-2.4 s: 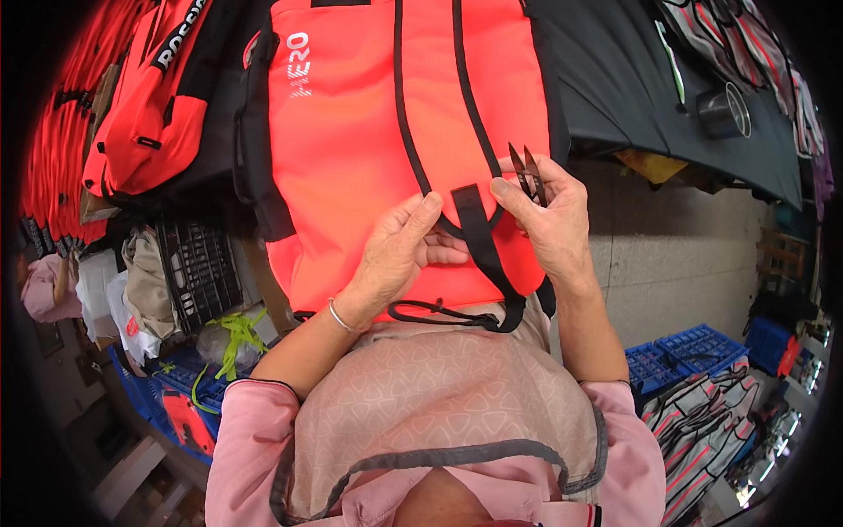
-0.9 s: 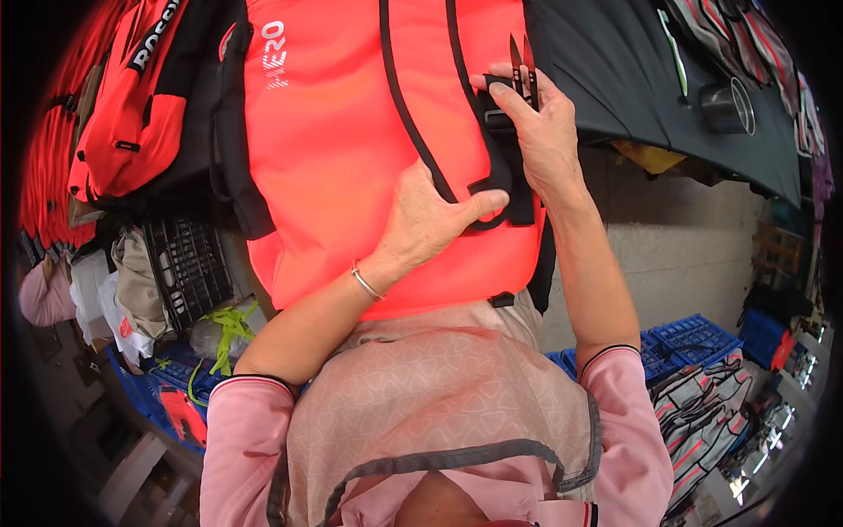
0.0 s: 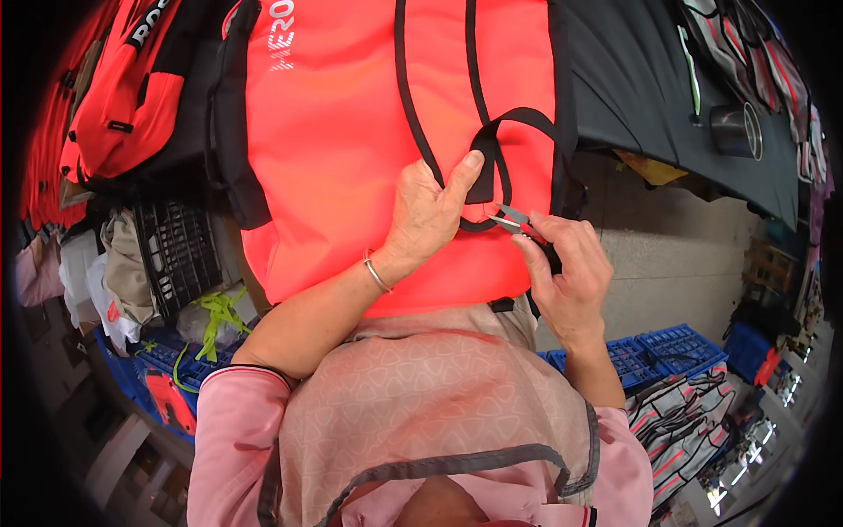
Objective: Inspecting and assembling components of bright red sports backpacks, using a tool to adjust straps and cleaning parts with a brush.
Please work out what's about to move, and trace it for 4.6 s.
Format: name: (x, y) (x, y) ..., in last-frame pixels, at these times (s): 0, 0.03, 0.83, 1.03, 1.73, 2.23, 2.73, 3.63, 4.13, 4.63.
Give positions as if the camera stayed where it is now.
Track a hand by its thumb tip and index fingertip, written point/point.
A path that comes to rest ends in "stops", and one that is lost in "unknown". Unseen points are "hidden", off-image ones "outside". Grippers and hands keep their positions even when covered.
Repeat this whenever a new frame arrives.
black thread snips with orange cord: (524, 227) (524, 227) (515, 221) (515, 217) (508, 206) (505, 203) (555, 216) (535, 222) (520, 216) (535, 206)
right hand: (520, 239)/(538, 219) (519, 238)/(536, 219) (514, 232)/(526, 215) (515, 230)/(528, 208) (518, 219)/(525, 200) (520, 212)/(523, 203) (518, 225)/(539, 183) (513, 236)/(538, 211) (515, 221)/(532, 216) (530, 209)/(551, 205)

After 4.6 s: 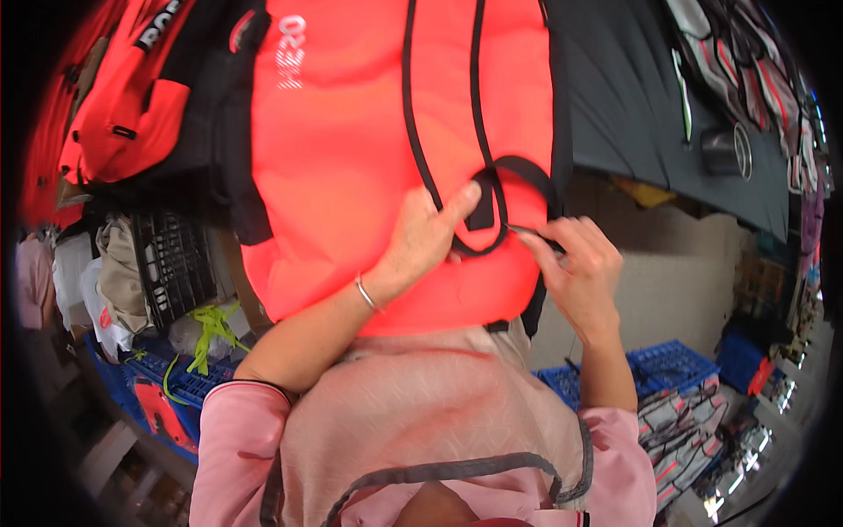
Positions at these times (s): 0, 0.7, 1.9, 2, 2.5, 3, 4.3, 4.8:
bright red HERO backpack: (402, 152) (396, 121) (388, 131) (386, 130) (424, 115) (441, 138) (422, 127) (414, 141)
black thread snips with orange cord: (533, 236) outside outside outside outside (503, 89) (542, 161) (612, 156)
left hand: (475, 185)/(471, 209) (484, 142)/(484, 86) (334, 16)/(330, 10) outside outside (472, 156)/(483, 117) (476, 172)/(488, 148) (421, 259)/(425, 247)
right hand: (528, 238)/(548, 235) outside outside outside outside (479, 88)/(464, 91) (536, 169)/(545, 161) (587, 161)/(605, 137)

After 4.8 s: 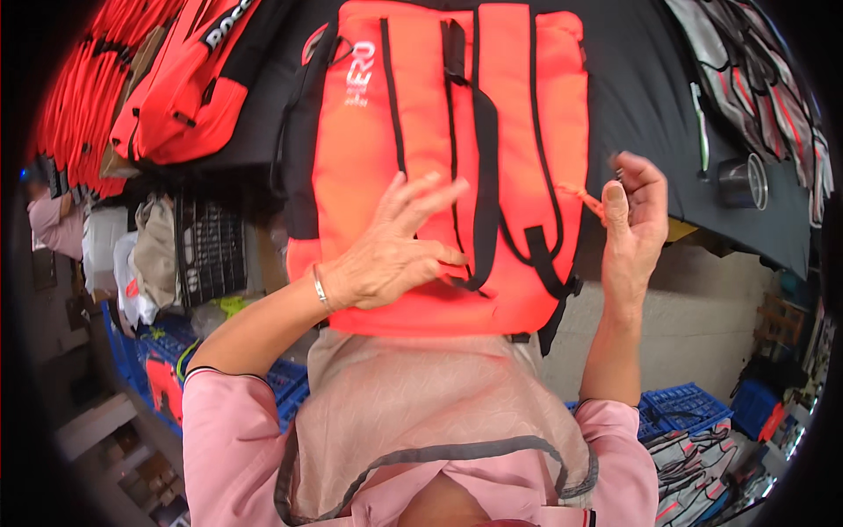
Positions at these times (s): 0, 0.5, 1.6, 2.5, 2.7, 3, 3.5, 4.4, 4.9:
bright red HERO backpack: (445, 158) (439, 174) (447, 173) stops
black thread snips with orange cord: (620, 178) (476, 274) (536, 198) (526, 283) (523, 282) (522, 281) (535, 268) (530, 259) (526, 253)
left hand: (444, 263)/(448, 254) (424, 279)/(407, 231) (433, 254)/(437, 259) (451, 268)/(452, 265) (452, 268)/(448, 268) (451, 265)/(446, 267) (453, 255)/(451, 258) (461, 264)/(472, 249) (463, 268)/(471, 248)
right hand: (596, 181)/(615, 161) (471, 278)/(467, 256) (503, 198)/(507, 214) (520, 294)/(545, 275) (517, 293)/(542, 274) (517, 292)/(541, 271) (520, 268)/(533, 258) (516, 269)/(539, 255) (525, 255)/(529, 253)

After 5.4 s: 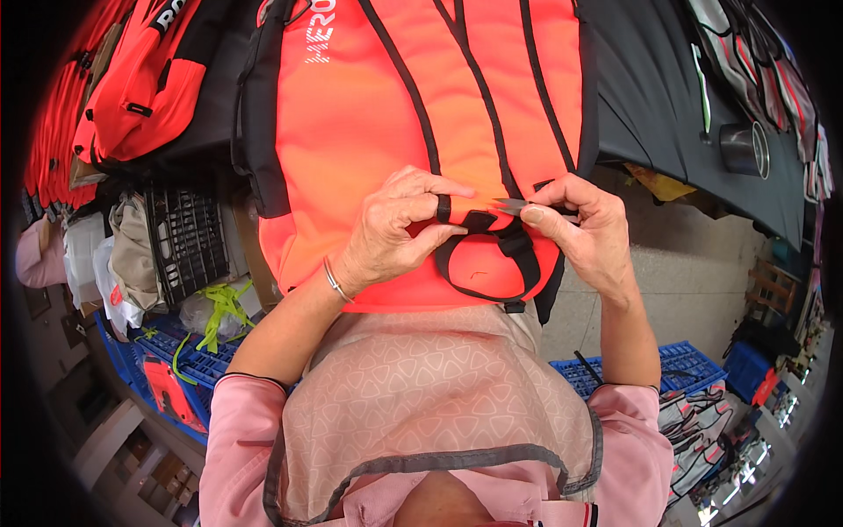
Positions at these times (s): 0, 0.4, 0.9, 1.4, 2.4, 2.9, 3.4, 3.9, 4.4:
bright red HERO backpack: (428, 129) (425, 126) (424, 124) (426, 126) (424, 120) (418, 123) (411, 120) (394, 114) (396, 118)
black thread snips with orange cord: (527, 208) (528, 233) (527, 268) (535, 192) (526, 191) (541, 268) (591, 118) outside outside
left hand: (455, 234)/(466, 211) (463, 220)/(470, 194) (462, 209)/(466, 185) (466, 217)/(466, 193) (460, 176)/(437, 196) (456, 159)/(441, 183) (454, 212)/(439, 218) (289, 89)/(251, 75) (285, 96)/(284, 82)
right hand: (520, 215)/(526, 215) (512, 229)/(526, 185) (525, 265)/(521, 262) (528, 202)/(543, 186) (525, 199)/(540, 187) (521, 267)/(525, 255) (564, 128)/(569, 124) outside/(491, 8) outside/(372, 1)

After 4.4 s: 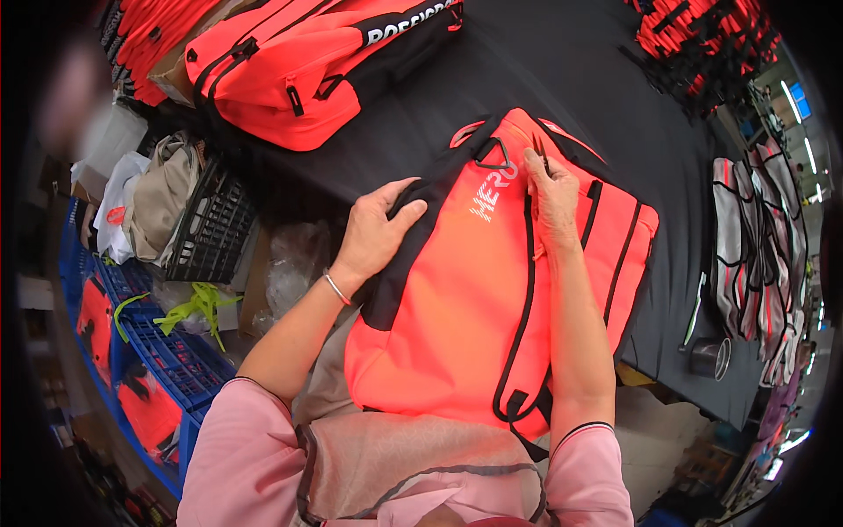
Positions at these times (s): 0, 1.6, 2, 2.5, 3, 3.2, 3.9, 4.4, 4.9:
bright red HERO backpack: (494, 277) (505, 296) (519, 257) (485, 233) (484, 229) (486, 229) (475, 228) (528, 280) (539, 283)
black thread snips with orange cord: (541, 157) (543, 156) (682, 237) (677, 268) stops
white and green toothbrush: (694, 311) (694, 311) (694, 311) (698, 303) (733, 377) (720, 379) (718, 381) (712, 383) (708, 389)
left hand: (423, 203)/(421, 185) (420, 311)/(409, 275) (364, 227)/(363, 180) (311, 201)/(301, 168) (337, 264)/(305, 223) (342, 266)/(309, 223) (309, 236)/(309, 170) (402, 204)/(433, 140) (651, 256)/(669, 222)
right hand: (525, 151)/(523, 170) (546, 146)/(545, 159) (668, 235)/(670, 229) (688, 312)/(690, 312) (723, 388)/(725, 389) (717, 387)/(717, 390) (715, 387)/(714, 389) (706, 401)/(707, 398) (697, 402)/(699, 400)

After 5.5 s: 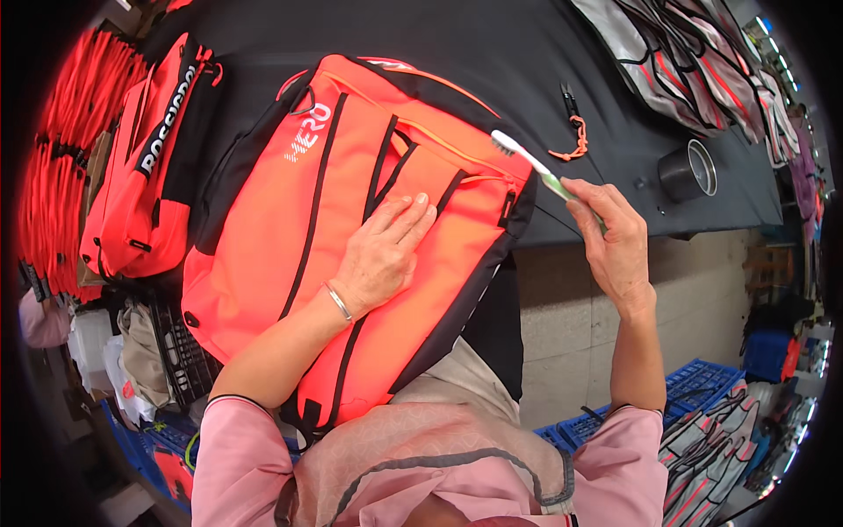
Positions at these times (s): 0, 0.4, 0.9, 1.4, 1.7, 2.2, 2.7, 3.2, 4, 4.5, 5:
bright red HERO backpack: (362, 237) (354, 233) (353, 233) (345, 233) (349, 228) (346, 224) (347, 219) (342, 219) (343, 221) (358, 224) (351, 226)
white and green toothbrush: (543, 171) (451, 143) (497, 173) (477, 154) (454, 103) (365, 101) (397, 112) (470, 129) (480, 136) (473, 152) (506, 175)
left hand: (403, 248)/(430, 208) (409, 250)/(438, 208) (408, 251)/(436, 211) (410, 156)/(411, 120) (373, 182)/(373, 141) (375, 183)/(370, 149) (374, 188)/(371, 153) (370, 189)/(366, 149) (402, 167)/(376, 112) (386, 279)/(413, 227) (385, 280)/(410, 227)
right hand: (577, 202)/(573, 181) (497, 159)/(504, 160) (550, 188)/(551, 184) (520, 169)/(517, 162) (511, 112)/(506, 107) (420, 122)/(409, 112) (457, 129)/(450, 120) (506, 138)/(496, 133) (517, 147)/(510, 141) (528, 168)/(527, 164) (551, 188)/(553, 184)

